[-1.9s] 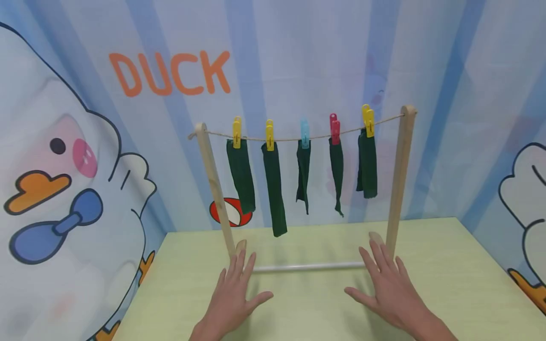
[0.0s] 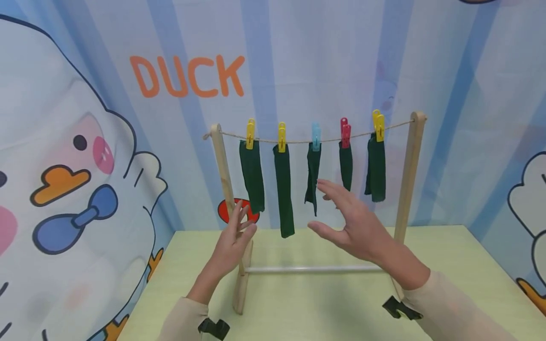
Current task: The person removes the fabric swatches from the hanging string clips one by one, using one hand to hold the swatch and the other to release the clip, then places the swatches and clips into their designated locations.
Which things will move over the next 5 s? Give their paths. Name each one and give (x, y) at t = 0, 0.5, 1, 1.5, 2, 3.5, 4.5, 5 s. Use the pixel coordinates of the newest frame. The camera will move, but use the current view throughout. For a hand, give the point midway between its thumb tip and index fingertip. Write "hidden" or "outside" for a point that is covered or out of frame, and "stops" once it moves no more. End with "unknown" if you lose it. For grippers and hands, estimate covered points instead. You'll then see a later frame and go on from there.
dark green fabric strip: (253, 177) (253, 177) (253, 177) (253, 177) (253, 178) (254, 179) (259, 204) (258, 208)
yellow clothespin: (250, 134) (250, 134) (250, 134) (250, 134) (250, 134) (250, 139) (253, 125) (272, 145)
left hand: (251, 209) (253, 202) (257, 197) (256, 193) (261, 197) (260, 200) (260, 204) (259, 208)
right hand: (309, 202) (295, 170) (278, 138) (260, 122) (248, 124) (245, 128) (250, 113) (269, 134)

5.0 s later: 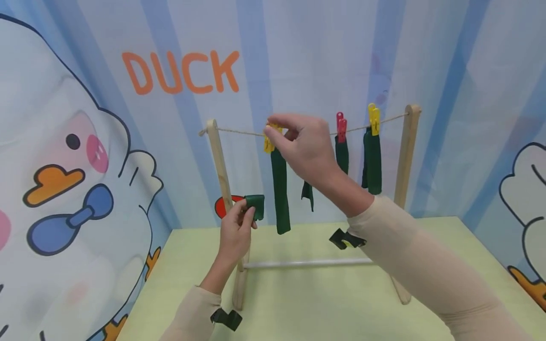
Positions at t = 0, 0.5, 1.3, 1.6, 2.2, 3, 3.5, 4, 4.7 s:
dark green fabric strip: (256, 205) (255, 215) (252, 231) (253, 236) (252, 240) (254, 242) (255, 245) (262, 267) (267, 295)
yellow clothespin: (269, 141) (319, 188) (378, 251) (396, 273) (435, 312) hidden hidden (436, 332) (436, 332)
left hand: (256, 204) (256, 212) (254, 228) (254, 232) (253, 236) (255, 238) (256, 241) (261, 257) (265, 282)
right hand: (265, 130) (312, 177) (361, 236) (378, 256) (409, 286) unknown

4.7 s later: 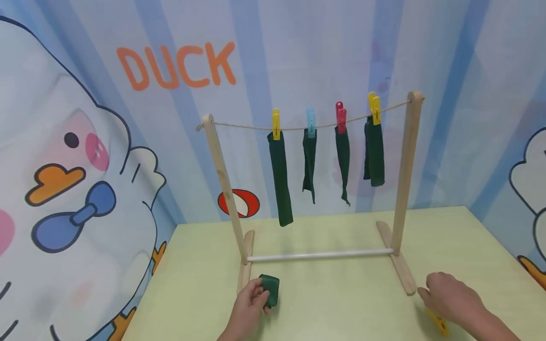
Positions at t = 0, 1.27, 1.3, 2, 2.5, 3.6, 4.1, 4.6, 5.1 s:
dark green fabric strip: (270, 288) (265, 309) (265, 309) (260, 312) stops
left hand: (268, 275) (260, 321) (260, 322) (250, 325) (252, 324) (255, 258) (260, 238) (262, 220) (270, 195)
right hand: (412, 286) (401, 285) (401, 285) (401, 287) (402, 286) (382, 246) (352, 228) (340, 212) (328, 202)

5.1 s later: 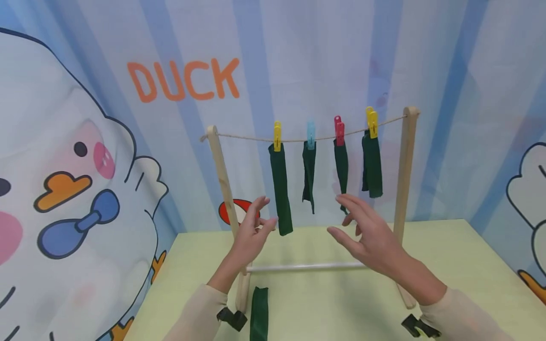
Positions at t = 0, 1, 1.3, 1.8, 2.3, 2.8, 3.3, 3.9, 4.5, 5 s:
left hand: (271, 203) (276, 189) (274, 188) (275, 188) (277, 188) (284, 199) (283, 203) stops
right hand: (327, 212) (297, 157) (289, 151) (277, 135) (273, 128) (275, 128) (271, 130) stops

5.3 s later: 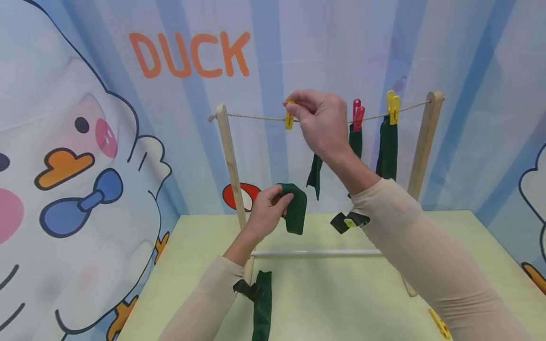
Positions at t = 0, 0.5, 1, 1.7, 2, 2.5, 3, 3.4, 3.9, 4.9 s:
long dark green fabric strip: (295, 202) (295, 203) (295, 205) (293, 210) (293, 217) (293, 224) (292, 233) (292, 241) (293, 254) (296, 297)
yellow clothespin: (289, 116) (289, 111) (289, 125) (332, 151) (347, 164) (365, 193) (388, 217) (419, 242) (447, 268) (465, 301)
left hand: (291, 195) (291, 196) (291, 196) (288, 200) (288, 206) (288, 212) (287, 221) (286, 229) (287, 238) (293, 275)
right hand: (284, 109) (284, 104) (287, 113) (324, 140) (338, 155) (352, 179) (371, 203) (397, 225) (425, 247) (442, 278)

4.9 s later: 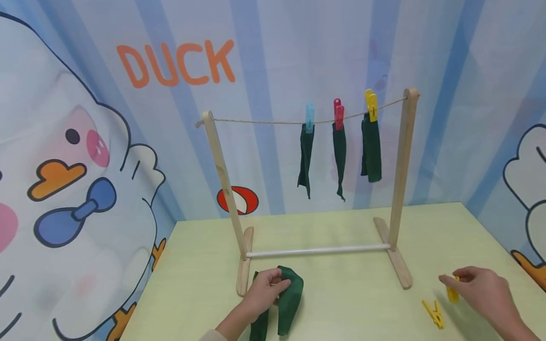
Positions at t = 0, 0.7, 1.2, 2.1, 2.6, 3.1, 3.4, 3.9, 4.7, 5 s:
yellow clothespin: (453, 291) (459, 304) (461, 316) stops
left hand: (287, 274) (279, 292) (276, 301) (276, 301) (276, 274) (274, 240) (272, 221) (277, 200) (281, 186) (283, 181)
right hand: (433, 270) (439, 285) (443, 297) (442, 297) (433, 274) (405, 233) (397, 212) (373, 192) (341, 160) (332, 146)

